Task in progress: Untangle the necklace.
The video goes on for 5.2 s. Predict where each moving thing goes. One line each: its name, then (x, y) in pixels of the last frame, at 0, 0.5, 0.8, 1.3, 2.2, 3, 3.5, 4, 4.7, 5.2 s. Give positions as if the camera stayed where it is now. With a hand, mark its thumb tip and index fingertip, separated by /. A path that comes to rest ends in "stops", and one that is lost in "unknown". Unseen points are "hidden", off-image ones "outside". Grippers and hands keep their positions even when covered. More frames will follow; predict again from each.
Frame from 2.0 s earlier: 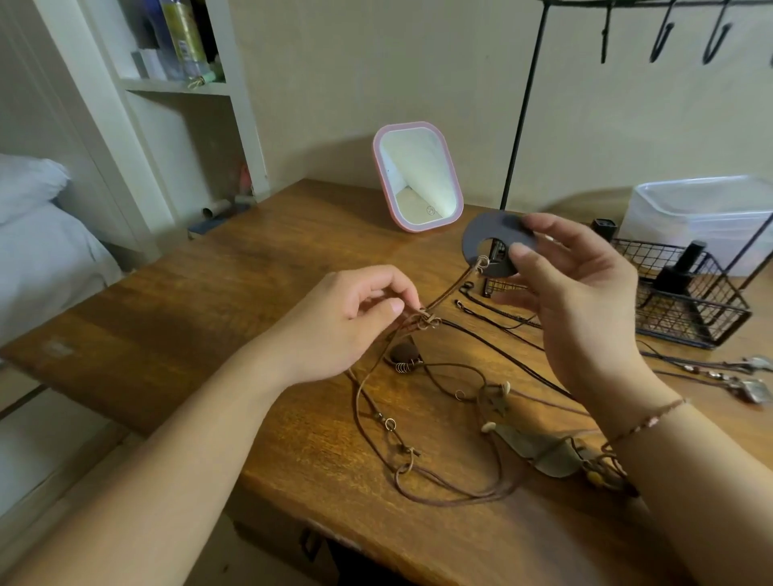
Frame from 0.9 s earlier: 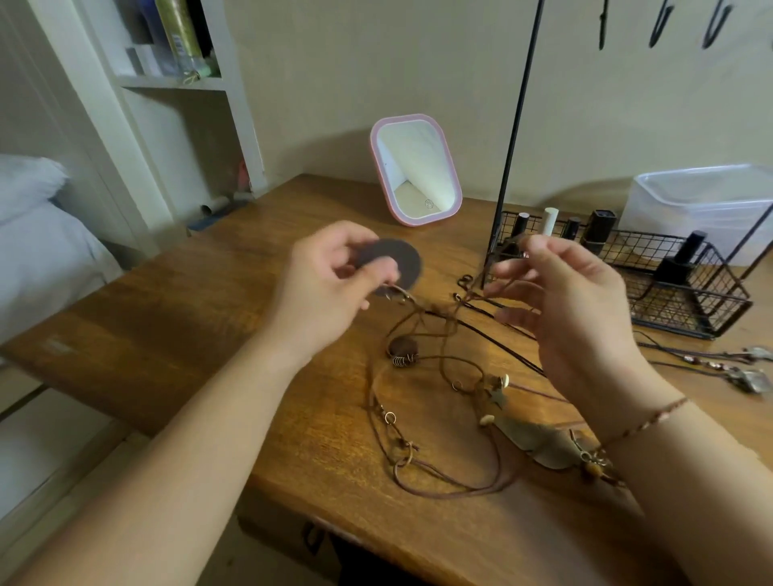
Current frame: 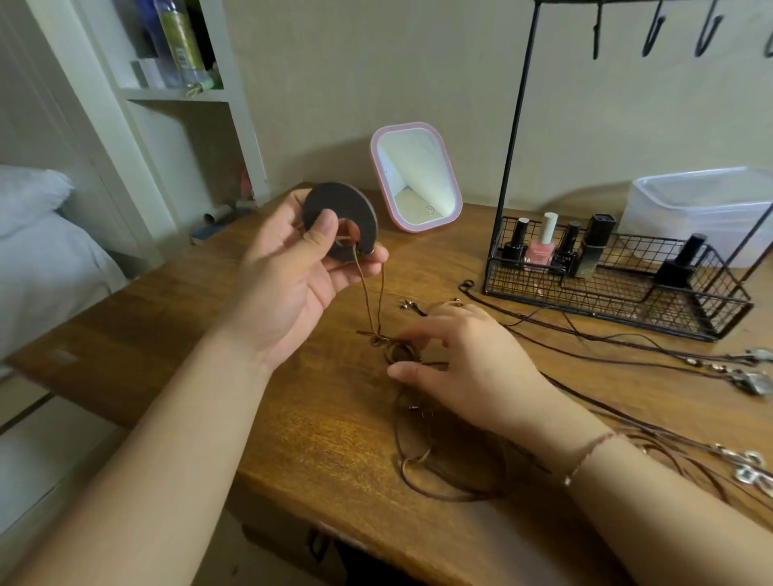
brown cord necklace with dark ring pendant: (360, 260) (353, 266) (389, 354) (422, 303) hidden hidden hidden (694, 329) (709, 358) (650, 394)
left hand: (339, 215)/(348, 196) (345, 238)/(359, 229) (398, 346)/(412, 334) (426, 312)/(372, 205) unknown
right hand: (388, 364)/(390, 327) (410, 332)/(403, 328) (424, 301)/(418, 304) (437, 287)/(430, 299) unknown

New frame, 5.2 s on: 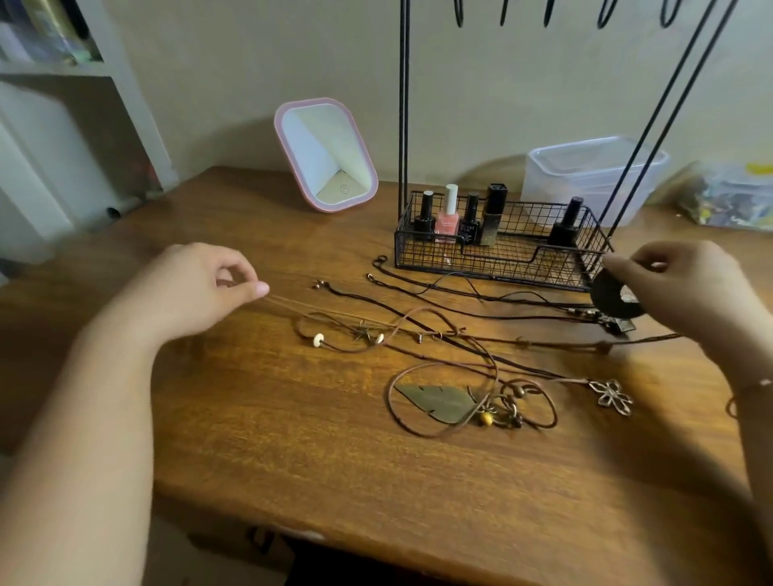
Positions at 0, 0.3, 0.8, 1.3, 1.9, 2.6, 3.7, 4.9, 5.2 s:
brown cord necklace with dark ring pendant: (531, 342) (562, 347) (616, 302) (563, 343) (560, 330) (583, 334) (533, 324) (479, 344) (614, 325)
brown cord necklace with leaf pendant: (449, 401) (449, 401) (449, 401) (449, 401) (449, 401) (450, 399) (459, 387) (460, 389) (476, 362)
left hand: (269, 280)/(263, 283) (488, 325)/(488, 290) (573, 306)/(575, 313) (516, 297)/(516, 288) (502, 300)/(498, 303) (489, 300)/(493, 296) (462, 267)/(470, 274) (460, 242)/(458, 259) (494, 214)/(495, 235)
right hand: (600, 253)/(614, 287) (700, 151)/(684, 208) (696, 178)/(691, 223) (519, 246)/(510, 298) (525, 238)/(502, 260) (628, 230)/(635, 271) (512, 282)/(504, 288) (474, 379)/(462, 332) (442, 415)/(430, 321)

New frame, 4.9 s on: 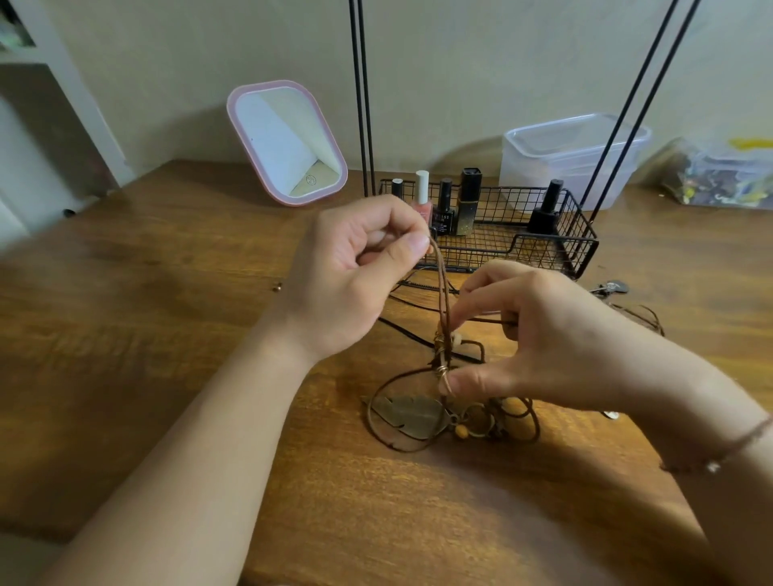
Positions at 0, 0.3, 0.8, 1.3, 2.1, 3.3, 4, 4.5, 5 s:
brown cord necklace with dark ring pendant: (449, 350) (599, 327) (600, 342) (592, 350) (590, 361) (593, 393) hidden hidden (388, 429)
brown cord necklace with leaf pendant: (432, 399) (447, 371) (357, 362) (305, 357) (183, 329) (183, 329) (183, 329) (186, 323) (190, 318)
left hand: (423, 235)/(424, 254) (458, 202)/(460, 226) unknown
right hand: (442, 394)/(431, 336) (404, 439)/(396, 325) (406, 484)/(384, 344) (404, 491)/(384, 347) (390, 465)/(388, 328) (378, 314)/(402, 252) unknown

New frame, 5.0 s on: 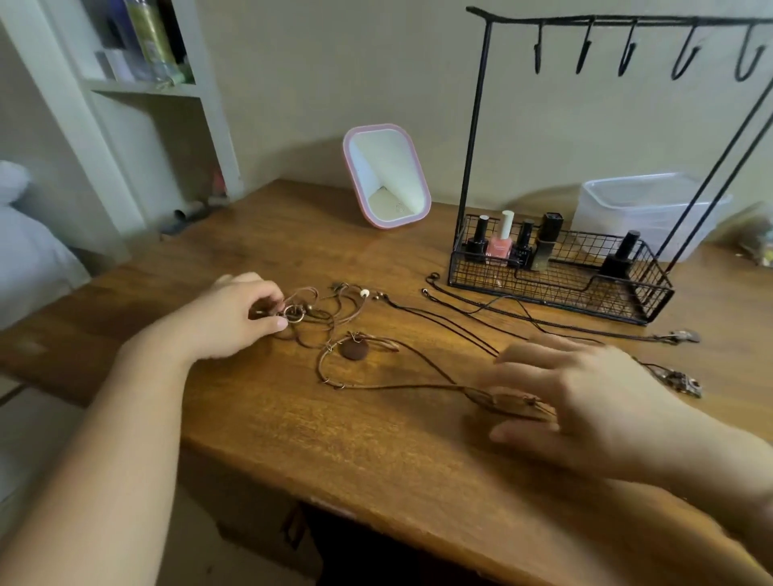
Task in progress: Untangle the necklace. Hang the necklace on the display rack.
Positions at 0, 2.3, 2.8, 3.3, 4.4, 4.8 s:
brown cord necklace with leaf pendant: (302, 312) (377, 190) (479, 382) (543, 480) (558, 495) (558, 495)
black cord necklace with small rounded metal pendant: (562, 326) (562, 326) (562, 326) (562, 326) (542, 325) (544, 328)
right hand: (487, 440)/(470, 394) (450, 294)/(454, 318) (705, 474)/(715, 507) outside (593, 330)/(581, 323) (577, 331)/(575, 328)

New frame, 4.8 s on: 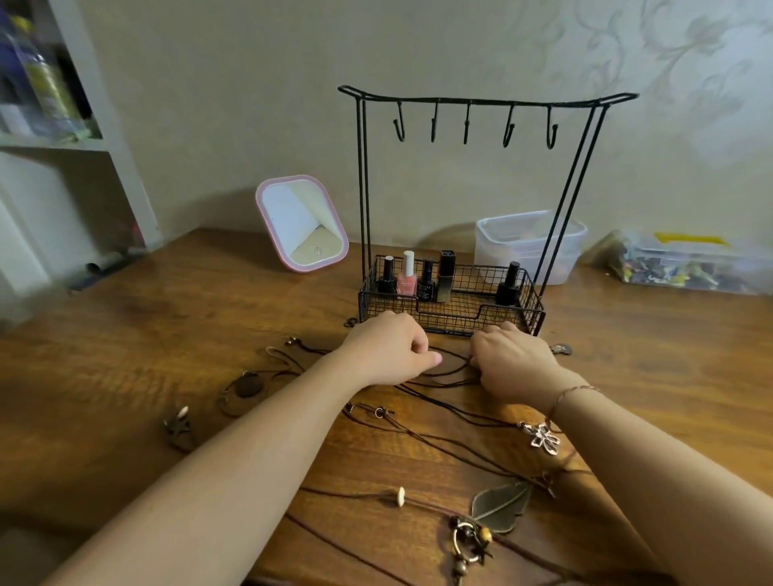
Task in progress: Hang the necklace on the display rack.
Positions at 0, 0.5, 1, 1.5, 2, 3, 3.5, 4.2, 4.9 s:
black cord necklace with small rounded metal pendant: (453, 354) (453, 303) (468, 201) (351, 270) (411, 226) (409, 213) (393, 222) (380, 208) (390, 185)
black cord necklace with square metal pendant: (447, 383) (447, 383) (447, 383) (447, 383) (447, 383) (447, 383) (447, 383) (447, 383) (410, 372)
left hand: (442, 352)/(417, 371) (446, 239)/(457, 249) (346, 203)/(345, 203) (301, 190)/(305, 177) (398, 111)/(392, 122) (401, 195)/(410, 208) (411, 144)/(422, 167) (390, 154)/(399, 172) (346, 311)/(359, 301)
right hand: (474, 356)/(473, 352) (455, 244)/(450, 258) (559, 137)/(542, 148) (480, 257)/(470, 280) (393, 214)/(414, 250) (405, 249)/(422, 227) (375, 283)/(387, 308) (403, 271)/(397, 276) (385, 337)/(382, 326)

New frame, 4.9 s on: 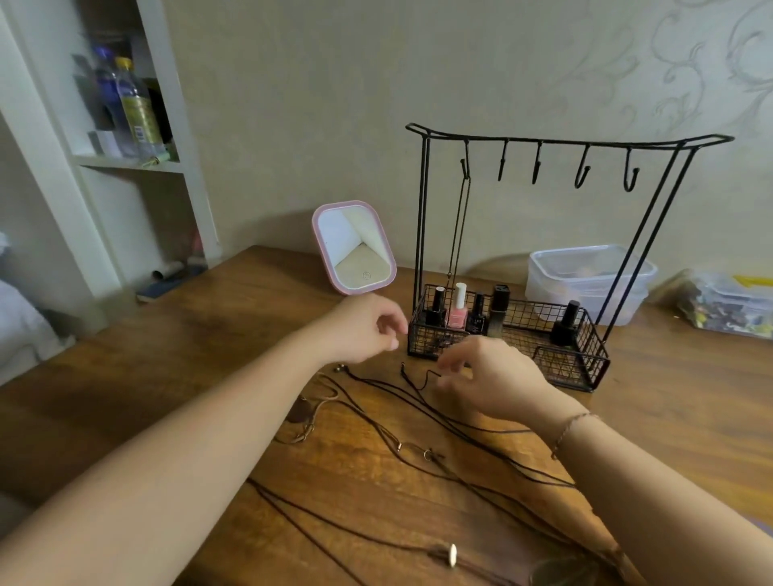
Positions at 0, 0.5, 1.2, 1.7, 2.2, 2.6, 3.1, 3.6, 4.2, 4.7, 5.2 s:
black cord necklace with square metal pendant: (465, 417) (472, 338) (576, 294) (552, 276) (528, 269) (514, 255) (494, 263) (500, 260) (492, 242) (480, 248) (479, 253)
black cord necklace with silver flower pendant: (465, 435) (465, 435) (465, 435) (465, 435) (465, 435) (465, 435) (465, 435) (465, 435) (465, 435) (465, 435) (435, 419)
left hand: (397, 343)/(411, 334) (437, 322)/(439, 333) (501, 150)/(505, 162) (480, 136)/(502, 148) (458, 145)/(494, 169) (470, 126)/(507, 158) (473, 161)/(493, 173) (525, 275)/(510, 294) (492, 239)/(508, 253) (468, 318)/(479, 322) (426, 406)/(432, 398)
right hand: (435, 373)/(432, 360) (462, 336)/(464, 342) (543, 201)/(539, 219) (524, 172)/(507, 183) (524, 184)/(516, 197) (542, 158)/(528, 176) (470, 254)/(481, 252) (441, 369)/(454, 383) (489, 292)/(476, 292) (494, 311)/(485, 306) (440, 420)/(451, 420)

